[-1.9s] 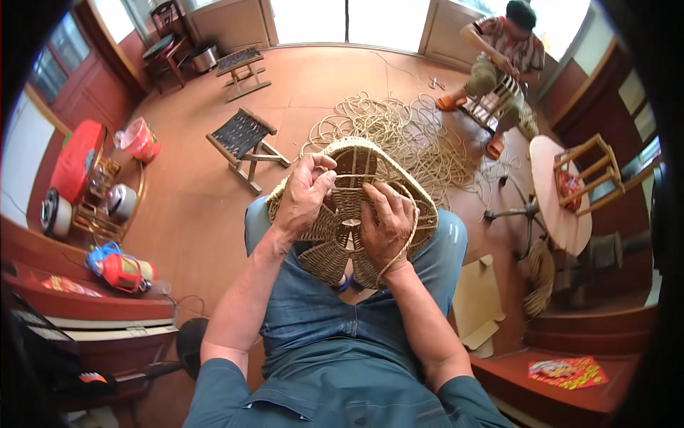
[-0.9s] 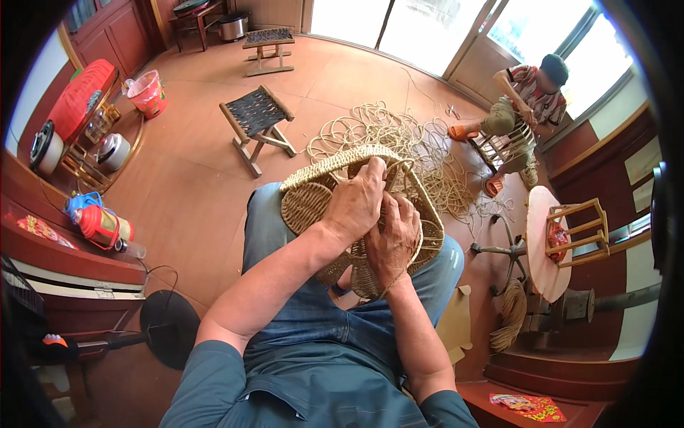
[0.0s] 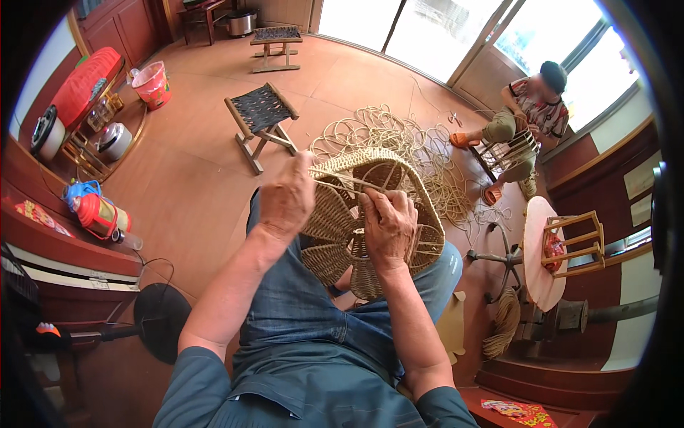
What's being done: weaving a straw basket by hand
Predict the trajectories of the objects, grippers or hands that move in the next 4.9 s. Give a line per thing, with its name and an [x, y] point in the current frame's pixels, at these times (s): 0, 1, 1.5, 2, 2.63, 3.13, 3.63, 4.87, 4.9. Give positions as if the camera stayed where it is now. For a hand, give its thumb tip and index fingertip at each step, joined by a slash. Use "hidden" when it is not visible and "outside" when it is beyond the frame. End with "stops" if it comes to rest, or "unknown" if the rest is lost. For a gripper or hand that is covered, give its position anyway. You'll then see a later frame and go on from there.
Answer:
straw weaving strand: [340, 183] [327, 168] [313, 175] [315, 177] [399, 207] [415, 186] [398, 177] [452, 245] [452, 245]
left hand: [302, 173]/[308, 157] [198, 185]/[194, 173] [228, 206]/[232, 197] [276, 213]/[282, 208] [367, 200]/[375, 195] [385, 195]/[385, 191] [378, 198]/[384, 193] [408, 200]/[411, 197] [407, 200]/[411, 195]
right hand: [365, 198]/[370, 190] [352, 184]/[358, 148] [349, 181]/[356, 143] [356, 181]/[369, 158] [431, 206]/[428, 193] [424, 214]/[433, 190] [395, 195]/[423, 162] [479, 250]/[478, 241] [479, 250]/[477, 241]

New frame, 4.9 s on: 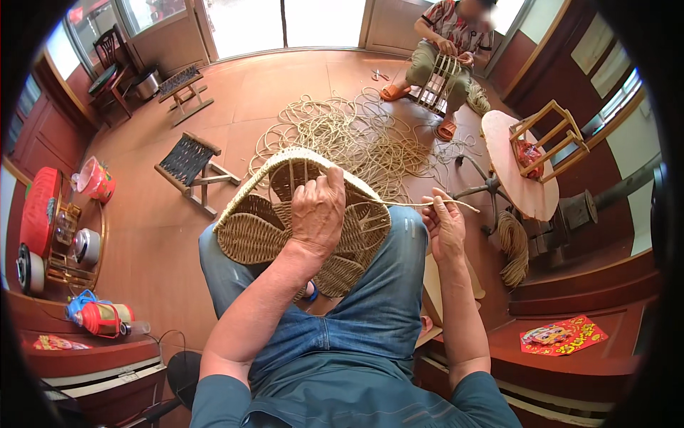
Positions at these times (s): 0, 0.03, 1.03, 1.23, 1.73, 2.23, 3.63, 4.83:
straw weaving strand: [409, 204] [410, 204] [348, 197] [304, 189] [292, 217] [339, 250] [350, 237] [328, 144]
left hand: [332, 186]/[333, 181] [331, 186]/[332, 180] [315, 198]/[306, 202] [294, 206]/[283, 214] [246, 217]/[232, 222] [300, 269]/[311, 264] [322, 184]/[319, 179] [299, 156]/[301, 149]
right hand: [439, 197]/[435, 188] [439, 197]/[435, 188] [361, 211]/[364, 203] [328, 212]/[330, 193] [329, 203]/[330, 195] [334, 192]/[338, 192] [332, 201]/[329, 192] [301, 223]/[304, 186]

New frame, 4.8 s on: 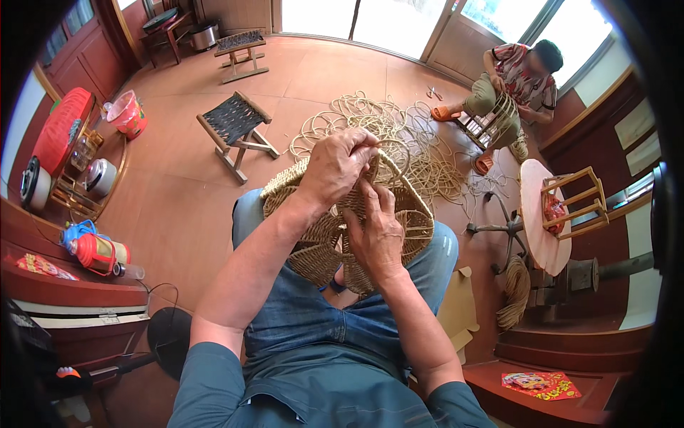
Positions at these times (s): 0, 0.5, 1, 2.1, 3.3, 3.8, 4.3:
straw weaving strand: [401, 147] [377, 162] [359, 169] [268, 183] [334, 177] [336, 187] [342, 226]
left hand: [371, 149]/[372, 143] [362, 181]/[358, 167] [351, 178]/[347, 170] [322, 201]/[323, 182] [327, 195]/[332, 167] [333, 192]/[332, 168] [325, 176]/[326, 177]
right hand: [350, 213]/[365, 178] [355, 209]/[363, 184] [353, 208]/[364, 184] [331, 186]/[338, 190] [338, 183]/[345, 182] [344, 190]/[351, 190] [362, 196]/[359, 196]

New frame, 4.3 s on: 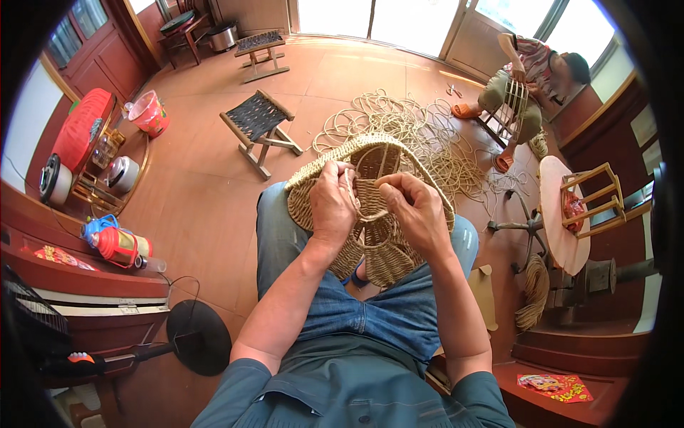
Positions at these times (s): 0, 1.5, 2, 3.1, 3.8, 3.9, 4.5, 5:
straw weaving strand: [364, 217] [403, 186] [399, 153] [425, 187] [394, 182] [390, 182] [405, 183] [419, 186]
left hand: [348, 169]/[349, 170] [375, 183]/[380, 178] [388, 176]/[385, 173] [410, 185]/[404, 184] [382, 167]/[380, 166] [372, 170]/[370, 168] [401, 189]/[397, 183] [419, 188]/[413, 185]
right hand: [384, 188]/[381, 188] [430, 182]/[419, 187] [408, 178]/[416, 146] [436, 194]/[441, 193] [411, 185]/[408, 180] [410, 183]/[408, 179] [405, 185]/[412, 184] [408, 184]/[419, 181]

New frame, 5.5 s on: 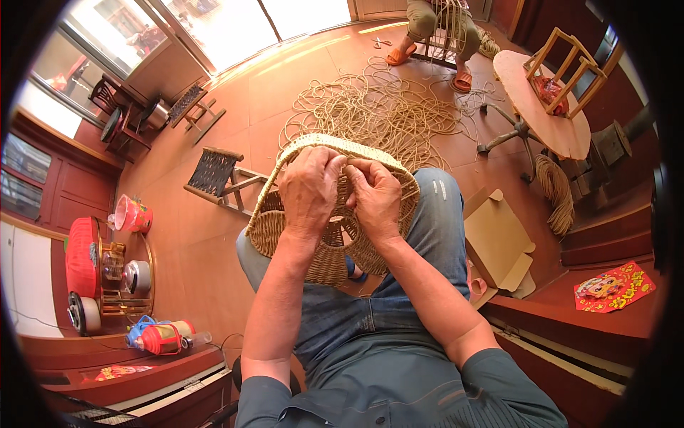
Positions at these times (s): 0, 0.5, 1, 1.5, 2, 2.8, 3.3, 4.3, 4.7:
straw weaving strand: [345, 162] [345, 167] [340, 173] [333, 176] [327, 181] [327, 178] [326, 178] [325, 176] hidden
left hand: [337, 155]/[332, 155] [340, 168]/[332, 134] [330, 176]/[321, 168] [326, 179]/[315, 179] [322, 184]/[316, 181] [323, 211]/[322, 181] [322, 208]/[320, 181] [318, 198]/[320, 177] [260, 217]/[260, 206]
right hand: [351, 166]/[348, 165] [348, 166]/[340, 168] [351, 168]/[346, 174] [347, 177]/[346, 168] [332, 170]/[332, 169] [332, 172]/[337, 176] [332, 174]/[337, 174] [331, 176]/[337, 177] [366, 140]/[360, 128]

